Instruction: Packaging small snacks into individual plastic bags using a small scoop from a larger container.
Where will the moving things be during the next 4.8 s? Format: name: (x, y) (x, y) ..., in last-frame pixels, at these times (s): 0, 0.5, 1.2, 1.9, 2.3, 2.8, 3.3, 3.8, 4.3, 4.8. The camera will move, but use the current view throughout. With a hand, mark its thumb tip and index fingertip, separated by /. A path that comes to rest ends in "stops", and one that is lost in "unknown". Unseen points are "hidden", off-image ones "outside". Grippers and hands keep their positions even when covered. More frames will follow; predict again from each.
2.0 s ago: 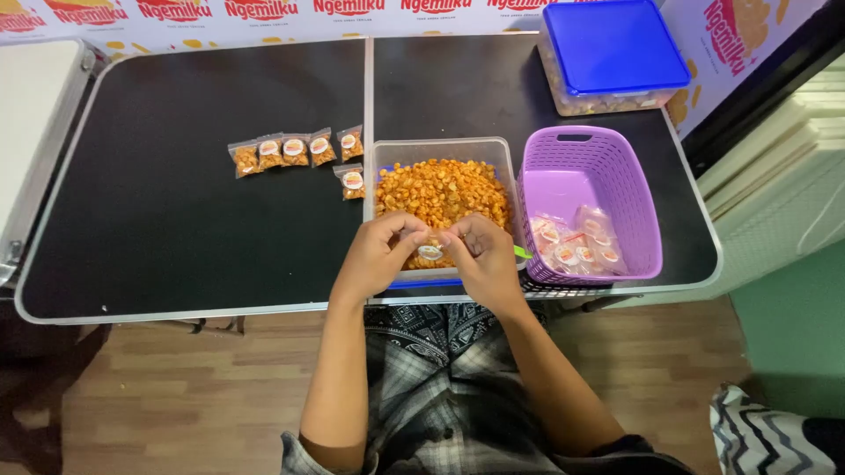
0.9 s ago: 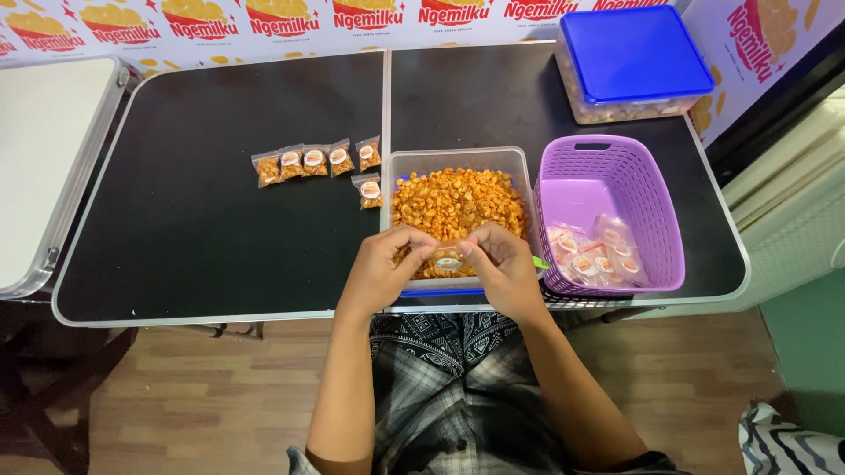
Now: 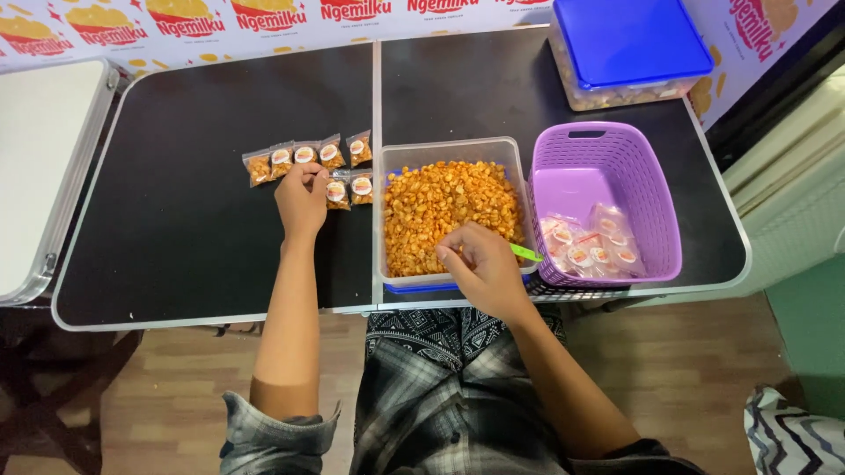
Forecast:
small clear snack bag with round label: hidden hidden (570, 234) (476, 284) (474, 277) (465, 284) (466, 277) (453, 296) (454, 301) (462, 304)
left hand: (323, 173)/(322, 171) (316, 211)/(320, 205) (377, 273)/(383, 270) (467, 281)/(484, 264) (465, 278)/(454, 273) (463, 285)/(465, 273) (455, 280)/(468, 255) (480, 312)/(470, 270) (473, 308)/(468, 273) (484, 328)/(473, 290)
right hand: (440, 248)/(439, 252) (441, 256)/(441, 257) (572, 231)/(582, 220) (481, 279)/(480, 264) (487, 272)/(498, 259) (472, 289)/(469, 281) (465, 304)/(449, 287) (493, 309)/(448, 284) (480, 301)/(455, 296) (493, 304)/(478, 325)

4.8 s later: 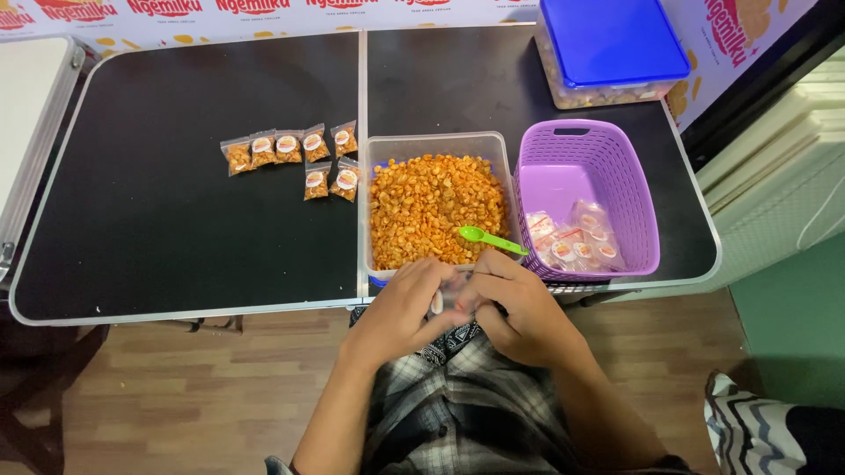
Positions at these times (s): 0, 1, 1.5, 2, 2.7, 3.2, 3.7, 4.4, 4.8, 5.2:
small clear snack bag with round label: (449, 296) (398, 238) (407, 238) (406, 243) (411, 234) (412, 230) stops
small green plastic scoop: (490, 239) (490, 239) (490, 239) (490, 239) (476, 241) (482, 207) (517, 179) (457, 212) (458, 223) (459, 219)
left hand: (471, 319)/(460, 282) (406, 240)/(408, 232) (413, 230)/(415, 229) (418, 238)/(415, 236) (433, 231)/(424, 224) (429, 231)/(419, 227) (427, 231)/(419, 226) (430, 230)/(416, 221) stops

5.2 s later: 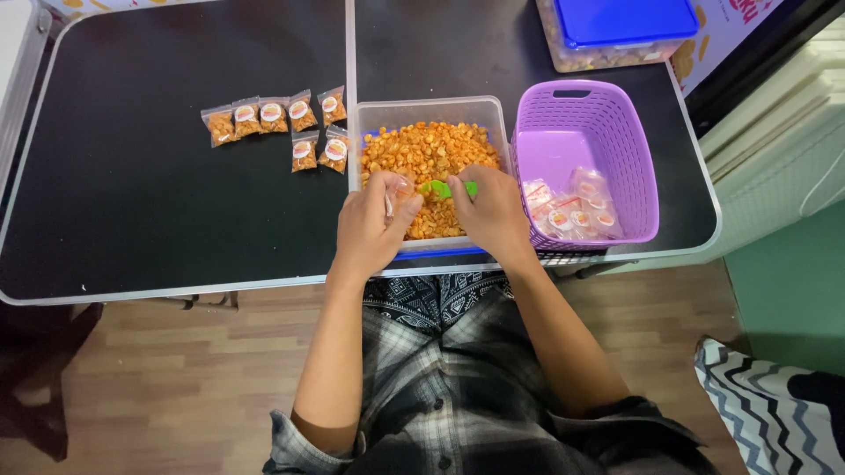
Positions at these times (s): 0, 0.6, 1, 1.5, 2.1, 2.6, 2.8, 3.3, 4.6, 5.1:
small green plastic scoop: (453, 190) (452, 184) (448, 199) (453, 182) (452, 185) (455, 178) (456, 177) (464, 168) (448, 187) (455, 169)
left hand: (422, 197)/(403, 188) (432, 213)/(410, 195) (435, 216)/(413, 195) (396, 183)/(404, 181) (417, 199)/(399, 194) (419, 196)/(403, 196) (424, 200)/(404, 194) (424, 195)/(404, 192) (423, 187)/(405, 183) (427, 195)/(410, 184)
right hand: (452, 174)/(460, 199) (462, 171)/(458, 186) (438, 203)/(439, 194) (455, 175)/(450, 177) (458, 178)/(460, 198) (458, 172)/(459, 184) (455, 171)/(456, 182) (474, 161)/(466, 175) (450, 176)/(459, 202) (468, 163)/(460, 175)

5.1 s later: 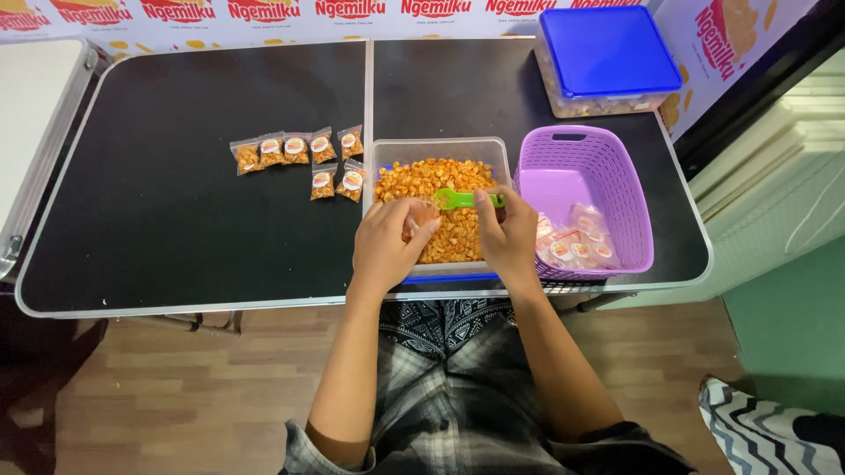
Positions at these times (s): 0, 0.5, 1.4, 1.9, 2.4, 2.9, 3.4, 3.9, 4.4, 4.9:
small green plastic scoop: (466, 199) (443, 203) (456, 215) (461, 204) (457, 214) (468, 196) (449, 206) (457, 201) (456, 215) (451, 214)
left hand: (440, 222)/(424, 212) (437, 219)/(417, 213) (436, 218)/(421, 213) (433, 216)/(420, 210) (431, 216)/(419, 211) (435, 222)/(421, 211) (433, 220)/(418, 209) (421, 209)/(412, 203) stops
right hand: (478, 195)/(470, 206) (453, 202)/(447, 204) (457, 203)/(458, 218) (469, 196)/(465, 212) (458, 201)/(462, 222) (482, 190)/(473, 205) (460, 201)/(453, 203) (462, 198)/(459, 195) (463, 199)/(462, 225) (464, 201)/(459, 218)

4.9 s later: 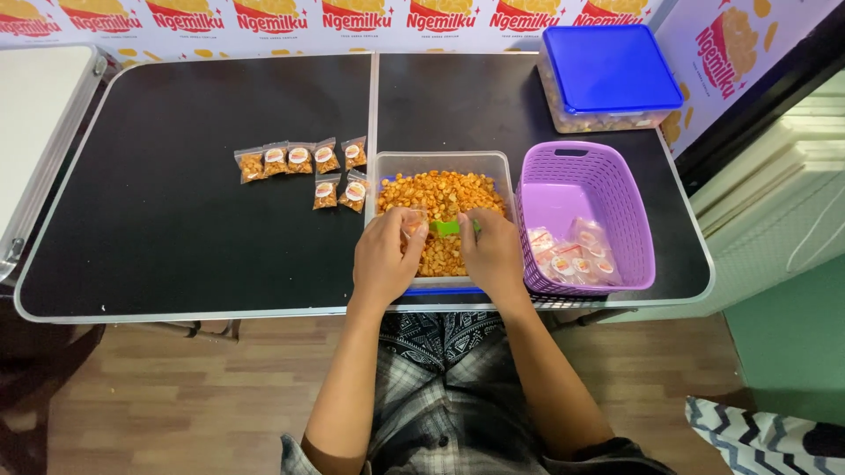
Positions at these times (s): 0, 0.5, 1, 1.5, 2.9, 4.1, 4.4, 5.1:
small clear snack bag with round label: (412, 226) (413, 226) (418, 237) (414, 227) (412, 228) (409, 225) (413, 206) (428, 229)
small green plastic scoop: (453, 227) (457, 222) (455, 218) (450, 204) (453, 228) (455, 225) (457, 230) (472, 209)
left hand: (426, 223)/(417, 222) (426, 224)/(417, 221) (435, 237)/(422, 227) (427, 227)/(414, 224) (426, 226)/(416, 220) (421, 226)/(416, 215) (422, 208)/(426, 198) (446, 232)/(434, 219)
right hand: (465, 214)/(460, 231) (473, 210)/(465, 230) (477, 207)/(466, 220) (475, 213)/(464, 206) (461, 212)/(465, 245) (461, 216)/(461, 217) (463, 211)/(465, 238) (494, 206)/(481, 213)

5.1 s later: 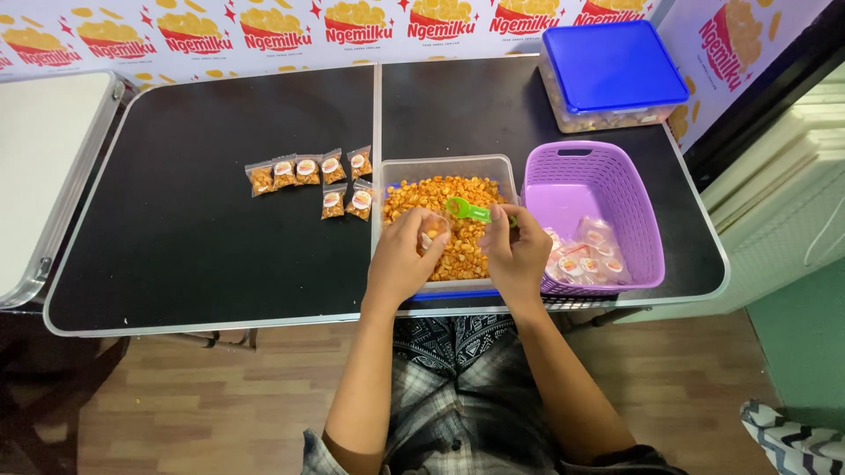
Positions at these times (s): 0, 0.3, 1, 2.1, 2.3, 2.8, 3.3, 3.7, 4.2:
small clear snack bag with round label: (432, 234) (432, 234) (413, 219) (434, 237) (434, 237) (428, 226) (399, 217) (403, 220) (427, 230)
small green plastic scoop: (474, 212) (461, 218) (456, 212) (470, 218) (474, 211) (445, 218) (452, 226) (462, 224) (473, 212)
left hand: (449, 236)/(437, 223) (448, 233)/(435, 223) (427, 217)/(421, 212) (450, 240)/(436, 233) (451, 242)/(436, 232) (439, 225)/(425, 211) (408, 215)/(406, 207) (413, 217)/(411, 211) (441, 233)/(429, 226)
right hand: (496, 208)/(483, 215) (478, 218)/(469, 217) (467, 219)/(466, 214) (488, 208)/(482, 212) (498, 209)/(486, 211) (468, 230)/(460, 221) (463, 222)/(460, 223) (480, 212)/(473, 223) (498, 207)/(486, 213)

